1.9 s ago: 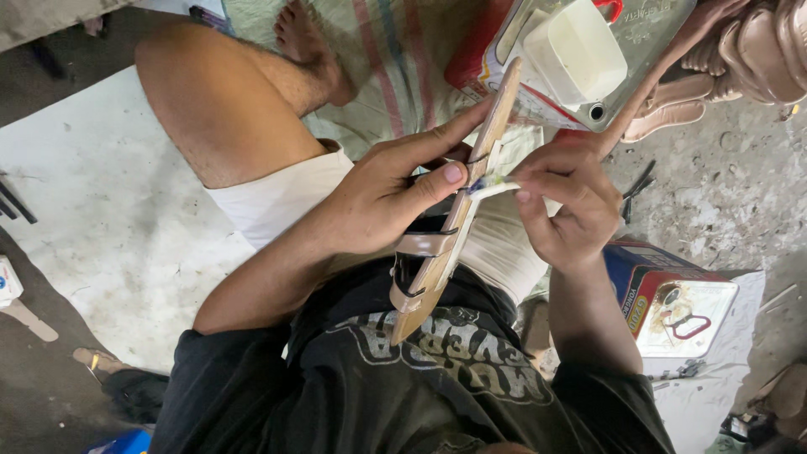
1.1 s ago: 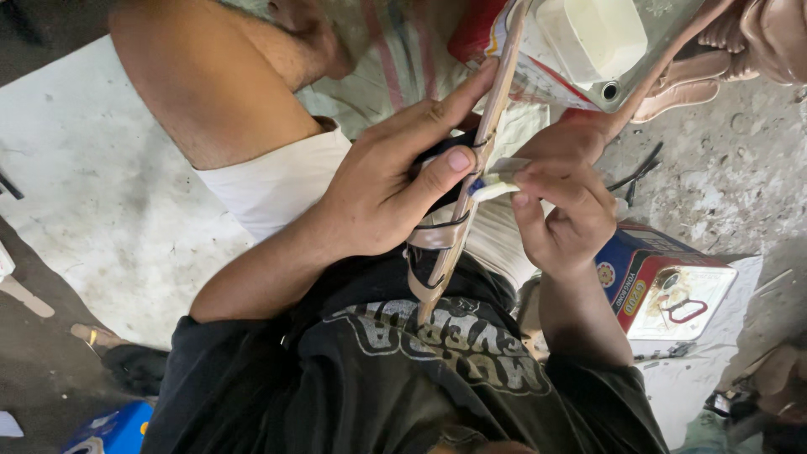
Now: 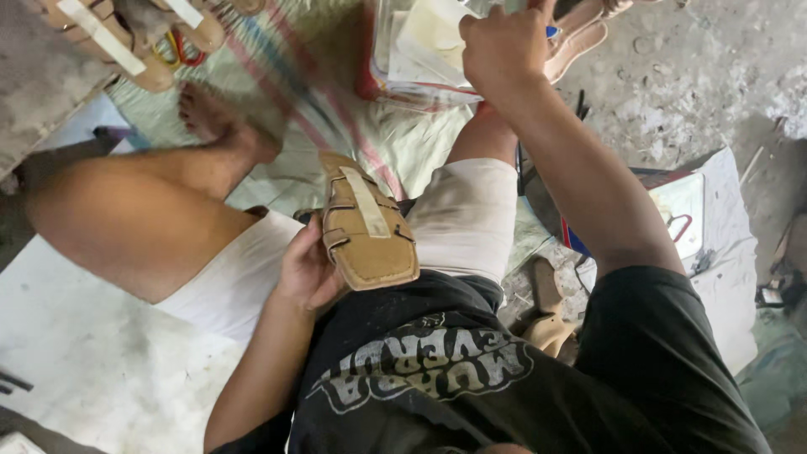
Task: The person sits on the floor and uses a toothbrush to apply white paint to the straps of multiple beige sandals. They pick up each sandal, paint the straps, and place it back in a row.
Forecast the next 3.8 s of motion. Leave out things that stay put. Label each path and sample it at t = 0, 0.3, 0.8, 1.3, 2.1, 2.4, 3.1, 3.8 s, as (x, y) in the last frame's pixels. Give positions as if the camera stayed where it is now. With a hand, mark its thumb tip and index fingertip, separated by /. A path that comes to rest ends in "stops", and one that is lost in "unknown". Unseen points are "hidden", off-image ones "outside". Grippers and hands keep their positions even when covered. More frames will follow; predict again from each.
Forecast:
white and blue toothbrush: (501, 115) (519, 93) (436, 216) (443, 215) (442, 242) (448, 249) (504, 91) (426, 111)
beige strappy sandal: (367, 221) (365, 218) (364, 187) (368, 199) (361, 202) (361, 199) (387, 193) (307, 227)
left hand: (307, 218)/(351, 205) (302, 219)/(353, 184) (374, 245)/(323, 150) (378, 249)/(325, 155) (373, 238)/(317, 149) (358, 231)/(315, 148) (404, 257)/(376, 199) (285, 277)/(214, 203)

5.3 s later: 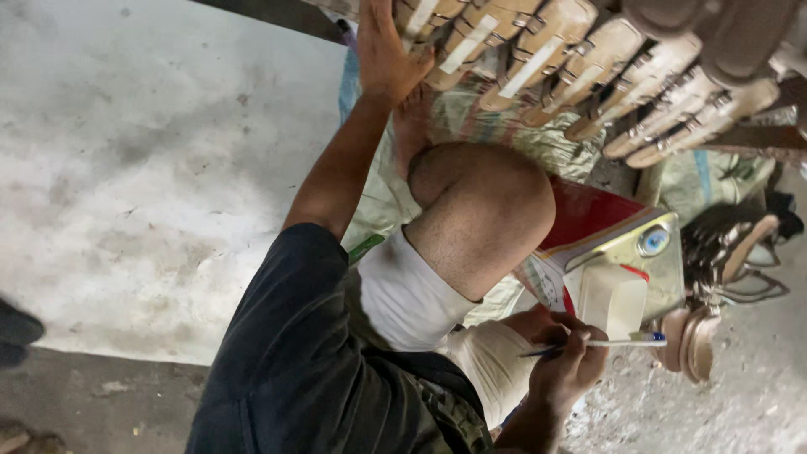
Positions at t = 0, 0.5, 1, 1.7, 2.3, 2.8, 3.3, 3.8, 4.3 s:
white and blue toothbrush: (603, 343) (539, 313) (491, 331) (477, 378) (483, 385) (593, 374) (639, 374) (574, 404) (509, 407)
beige strappy sandal: hidden hidden hidden (439, 226) (492, 335) (454, 331) (447, 325) (499, 333) (522, 342)
right hand: (587, 333)/(576, 324) (493, 300)/(493, 306) (468, 313)/(479, 324) (452, 380)/(464, 377) (456, 384)/(469, 387) (597, 378)/(605, 372) (635, 381)/(635, 363) (568, 413)/(579, 406) (505, 419)/(513, 412)

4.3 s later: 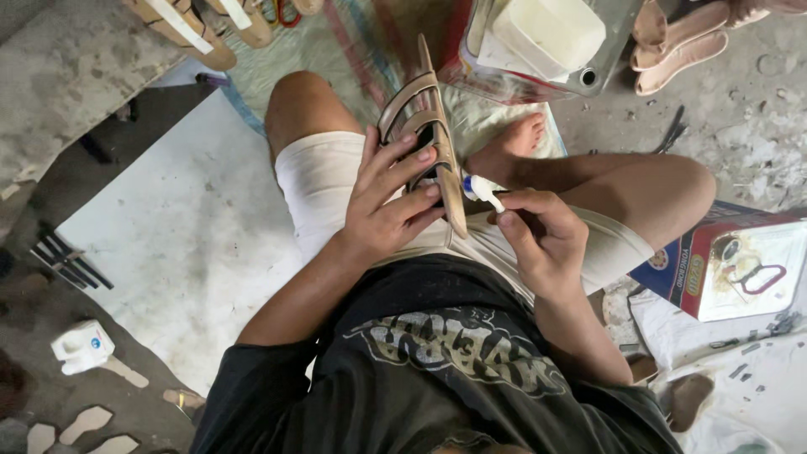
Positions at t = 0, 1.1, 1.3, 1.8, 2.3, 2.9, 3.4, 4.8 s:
white and blue toothbrush: (498, 203) (500, 213) (499, 229) (512, 224) (513, 230) (532, 214) (532, 245) (523, 224)
beige strappy sandal: (431, 139) (453, 165) (452, 167) (467, 206) (467, 207) (480, 229) (484, 252) (446, 235)
left hand: (447, 210)/(433, 191) (458, 237)/(447, 222) (460, 237)/(449, 205) (467, 261)/(459, 200) (471, 271)/(457, 170) (475, 285)/(467, 163) (469, 285)/(466, 169) (416, 210)/(436, 136)
right hand: (504, 216)/(506, 203) (504, 219)/(507, 207) (503, 230)/(511, 222) (516, 227)/(521, 217) (515, 230)/(522, 220) (540, 213)/(550, 203) (540, 232)/(542, 226) (531, 223)/(535, 216)

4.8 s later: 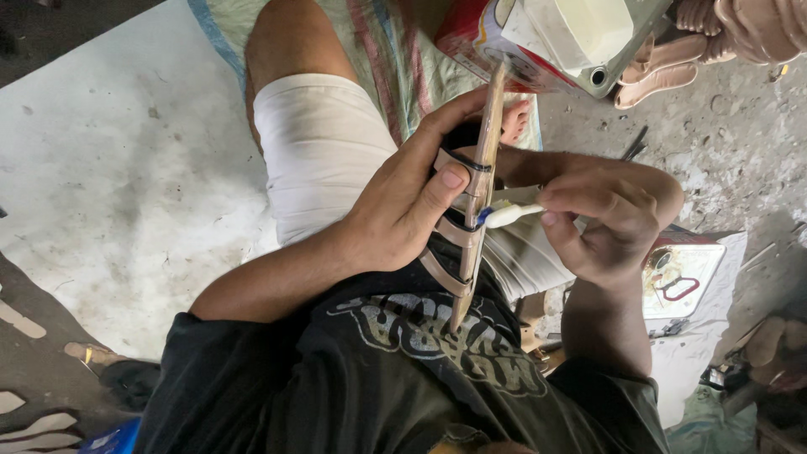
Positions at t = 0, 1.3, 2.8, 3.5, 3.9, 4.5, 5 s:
white and blue toothbrush: (532, 209) (628, 5) (519, 198) (531, 214) (522, 176) (531, 195) (511, 213)
beige strappy sandal: (472, 208) (422, 177) (461, 207) (461, 110) (471, 121) (484, 128) (485, 131)
left hand: (452, 174)/(475, 95) (392, 126)/(416, 102) (452, 194)/(445, 114) (409, 178)/(451, 116) (445, 197)/(451, 179) (451, 208)/(460, 186) (451, 205)/(465, 171)
right hand: (540, 209)/(547, 203) (619, 13)/(617, 13) (529, 201)/(535, 192) (484, 229)/(490, 192) (528, 182)/(544, 172) (533, 196)/(544, 188) (513, 212)/(522, 208)

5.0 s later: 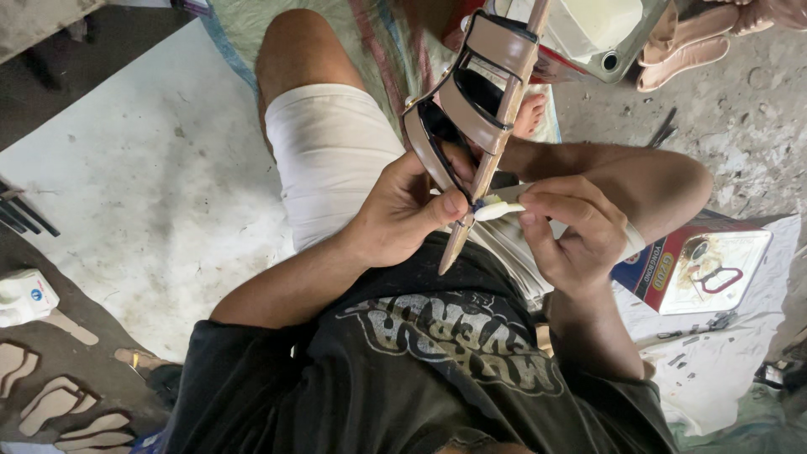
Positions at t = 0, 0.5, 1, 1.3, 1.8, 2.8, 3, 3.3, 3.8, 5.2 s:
white and blue toothbrush: (520, 207) (497, 191) outside (643, 53) (506, 161) (513, 193) (514, 211) (505, 233) (590, 194) (492, 204)
beige strappy sandal: (485, 126) (464, 116) (433, 130) (417, 110) (454, 102) (455, 115) (448, 117) (436, 120) (501, 108) (460, 129)
left hand: (455, 202)/(469, 168) (410, 159)/(460, 141) (409, 139)/(439, 137) (394, 130)/(424, 124) (440, 150)/(460, 142) (446, 163)/(460, 157) (443, 156)/(460, 151) (424, 144)/(448, 138) (489, 190)/(489, 143) (455, 174)/(451, 177)
right hand: (521, 206)/(530, 201) (523, 185)/(527, 178) outside (643, 54)/(641, 43) (515, 171)/(517, 157) (521, 194)/(526, 186) (519, 204)/(525, 198) (513, 228)/(519, 222) (558, 156)/(584, 158) (507, 211)/(508, 197)

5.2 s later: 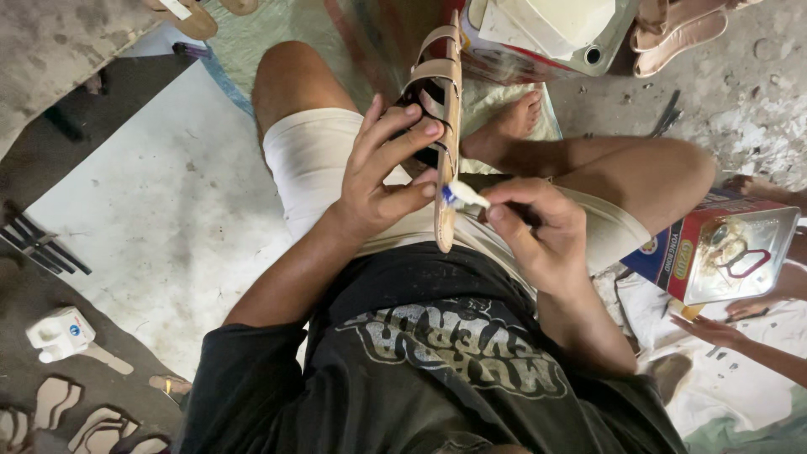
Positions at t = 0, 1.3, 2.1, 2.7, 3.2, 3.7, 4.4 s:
white and blue toothbrush: (483, 202) (533, 119) (519, 166) (511, 179) (556, 219) outside (502, 199)
beige strappy sandal: (441, 132) (460, 178) (447, 195) (436, 193) (445, 181) (436, 189) (443, 157)
left hand: (443, 176)/(436, 180) (454, 191)/(473, 116) (450, 171)/(469, 80) (420, 170)/(439, 79) (422, 150)/(421, 67) (390, 166)/(437, 148) (444, 224)/(416, 106)
right hand: (499, 207)/(498, 193) (542, 135)/(549, 123) (527, 163)/(536, 161) (521, 179)/(528, 172) (561, 209)/(557, 191) outside (510, 205)/(510, 194)

